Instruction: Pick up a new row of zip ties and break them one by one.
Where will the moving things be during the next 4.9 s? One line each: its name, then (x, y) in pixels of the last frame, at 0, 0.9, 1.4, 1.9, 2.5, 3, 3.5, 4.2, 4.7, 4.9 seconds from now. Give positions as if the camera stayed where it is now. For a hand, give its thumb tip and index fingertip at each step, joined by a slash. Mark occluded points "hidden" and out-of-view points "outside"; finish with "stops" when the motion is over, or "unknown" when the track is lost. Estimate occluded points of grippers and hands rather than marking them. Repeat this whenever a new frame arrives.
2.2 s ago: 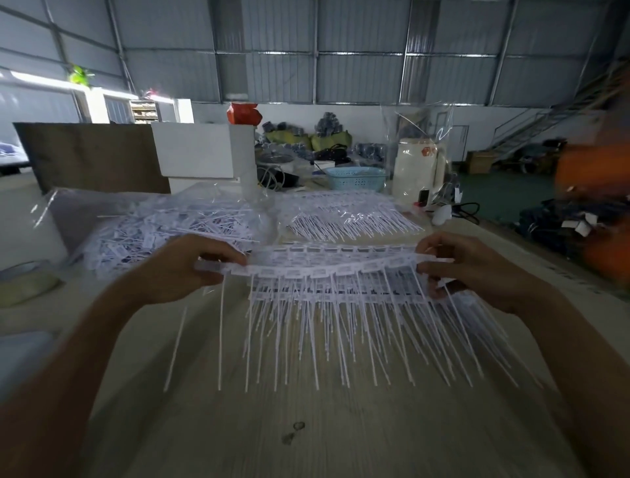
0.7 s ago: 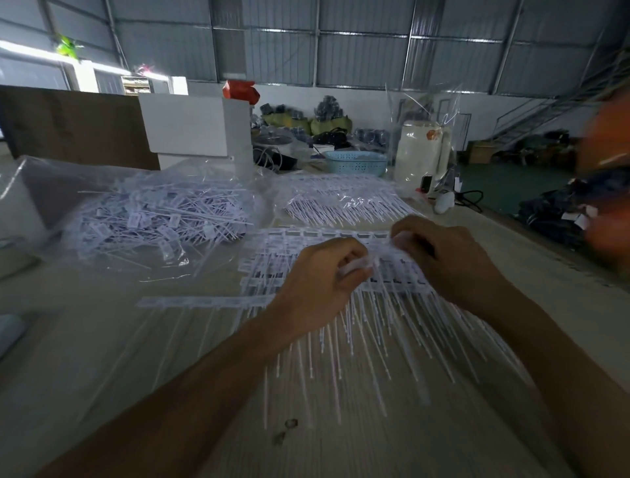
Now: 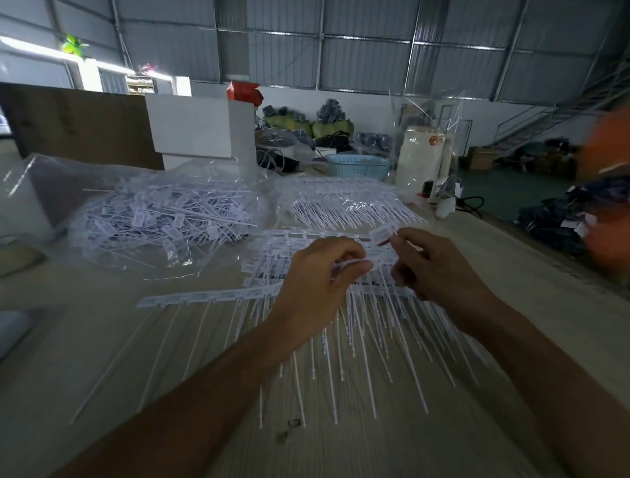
row of white zip ties: (271, 293) (262, 291) (273, 263) (269, 274) (260, 285) (252, 281) (266, 280) (256, 288) (284, 278) (284, 277)
bunch of separated white zip ties: (389, 241) (388, 251) (437, 223) (375, 258) (389, 246) (380, 245) (376, 250) (390, 237) (380, 249) (382, 250)
left hand: (369, 261)/(364, 260) (348, 257)/(350, 268) (361, 289)/(372, 271) (366, 269)/(354, 259) (345, 260)/(350, 274) (334, 245)/(353, 235) (365, 270)/(355, 248) (343, 257)/(348, 272) (342, 248)/(349, 235) (341, 248)/(346, 235)
right hand: (394, 237)/(379, 250) (368, 257)/(390, 275) (418, 219)/(408, 241) (365, 241)/(372, 278) (370, 251)/(388, 273) (378, 241)/(389, 282) (361, 250)/(370, 281) (368, 251)/(380, 270) (373, 248)/(368, 273) (367, 254)/(387, 278)

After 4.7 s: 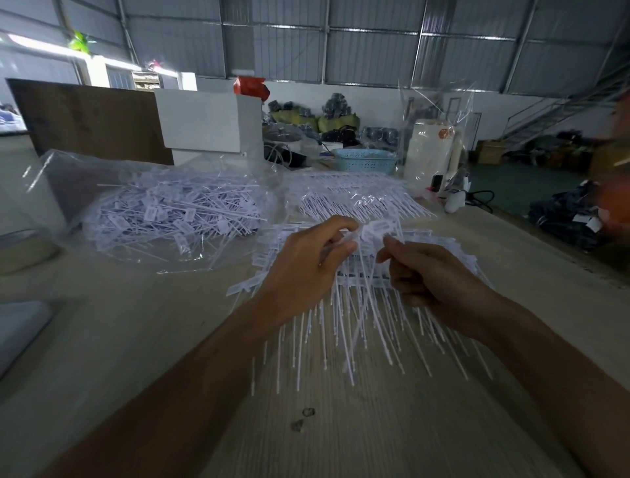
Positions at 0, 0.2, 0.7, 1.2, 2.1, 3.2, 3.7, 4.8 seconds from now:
row of white zip ties: (295, 271) (295, 269) (279, 261) (292, 261) (336, 262) (334, 247) (348, 243) (327, 286)
bunch of separated white zip ties: (392, 241) (393, 243) (415, 236) (389, 232) (400, 235) (432, 212) (396, 226) (424, 210)
left hand: (353, 240)/(360, 227) (352, 241)/(357, 228) (350, 249)/(348, 234) (369, 257)/(360, 241) (352, 241)/(358, 239) (356, 249)/(353, 239) (347, 246)/(351, 224) (362, 272)/(367, 274)
right hand: (385, 240)/(379, 266) (379, 247)/(399, 270) (406, 231)/(402, 254) (378, 231)/(373, 266) (390, 232)/(394, 266) (421, 230)/(407, 252) (378, 241)/(381, 268) (418, 218)/(412, 247)

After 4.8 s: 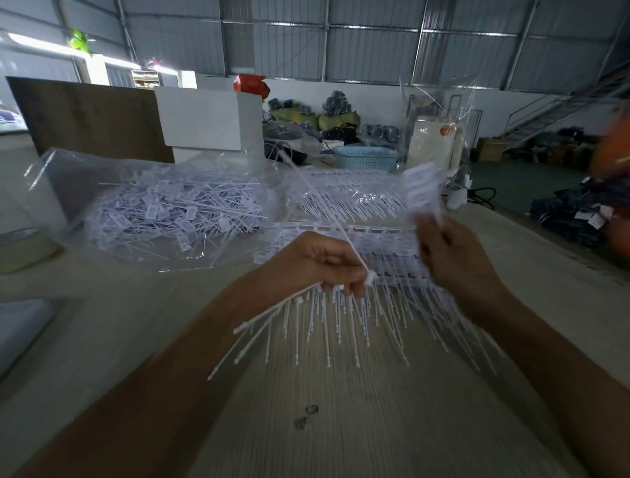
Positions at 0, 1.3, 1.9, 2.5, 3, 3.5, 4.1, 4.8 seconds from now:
row of white zip ties: (330, 284) (353, 259) (350, 252) (352, 260) (352, 250) (346, 250) (352, 259) (361, 245)
bunch of separated white zip ties: (427, 207) (397, 225) (394, 223) (381, 235) (394, 226) (400, 221) stops
left hand: (365, 270)/(370, 272) (351, 247)/(357, 244) (352, 244)/(357, 233) (371, 268)/(363, 243) (352, 249)/(355, 233) (357, 247)/(362, 236) (361, 261)/(369, 247) (349, 241)/(355, 227)
right hand: (421, 215)/(415, 244) (384, 237)/(375, 263) (386, 236)/(397, 269) (367, 251)/(378, 279) (382, 242)/(380, 264) (386, 232)/(405, 266) (392, 235)/(387, 262) (386, 235)/(393, 265)

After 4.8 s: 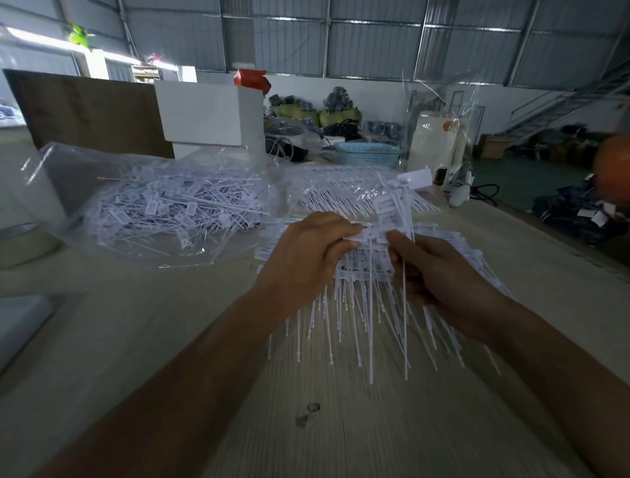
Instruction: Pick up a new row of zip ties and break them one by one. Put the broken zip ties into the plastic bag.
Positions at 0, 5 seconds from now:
left hand: (352, 237)/(358, 223) (252, 238)/(256, 237)
right hand: (390, 231)/(397, 262) (281, 214)/(269, 207)

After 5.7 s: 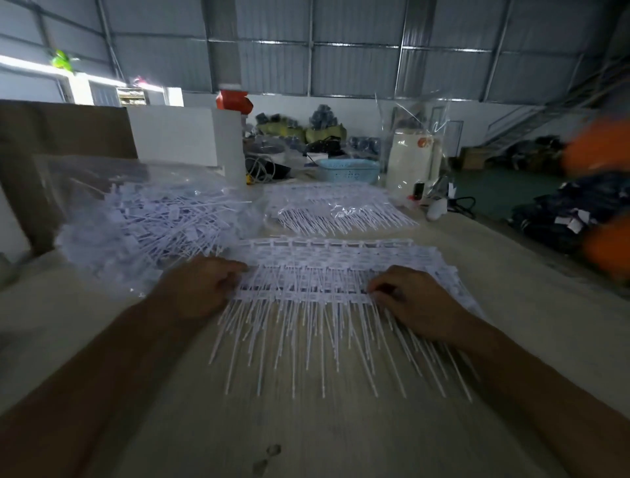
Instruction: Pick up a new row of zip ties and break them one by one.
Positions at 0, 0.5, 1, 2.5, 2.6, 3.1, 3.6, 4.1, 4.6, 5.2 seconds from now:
row of white zip ties: (300, 298) (304, 300) (304, 300) (296, 307) (279, 305) (290, 243) (252, 305) (241, 313) (242, 312) (238, 308)
bunch of separated white zip ties: hidden hidden hidden hidden hidden hidden hidden hidden (385, 274) (386, 261)
left hand: (230, 281)/(242, 272) (271, 275)/(273, 255) (297, 296)/(298, 265) (264, 212)/(263, 189) (341, 282)/(338, 241) (337, 261)/(342, 236) (324, 298)/(337, 275) (330, 284)/(341, 281) (322, 301)/(345, 282) (334, 290)/(338, 265)
right hand: (374, 294)/(368, 292) (356, 238)/(345, 240) (356, 226)/(339, 224) (364, 300)/(365, 310) (363, 287)/(356, 300) (390, 265)/(382, 274) (372, 275)/(369, 287) (370, 279)/(367, 287) (377, 277)/(385, 275) (380, 252)/(377, 282)

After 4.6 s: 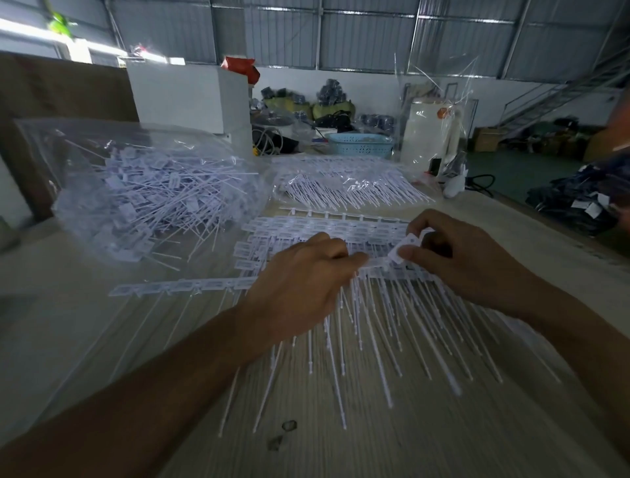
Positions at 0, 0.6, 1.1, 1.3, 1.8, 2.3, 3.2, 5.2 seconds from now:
row of white zip ties: (251, 284) (247, 279) (246, 281) (243, 278) (242, 290) (247, 279) (252, 260) (252, 286)
bunch of separated white zip ties: (408, 246) (410, 232) (399, 234) (392, 249) (385, 244) (439, 197) (384, 223) (473, 168)
left hand: (337, 274)/(364, 254) (353, 261)/(357, 234) (362, 249)/(356, 243) (355, 251)/(354, 246) (350, 255)/(355, 266) (366, 255)/(366, 247) (346, 246)/(349, 229) (335, 291)/(384, 271)
right hand: (399, 249)/(408, 248) (404, 222)/(398, 254) (389, 226)/(400, 253) (374, 235)/(370, 271) (374, 242)/(378, 270) (431, 193)/(428, 227) (375, 223)/(376, 259) (434, 132)/(421, 162)

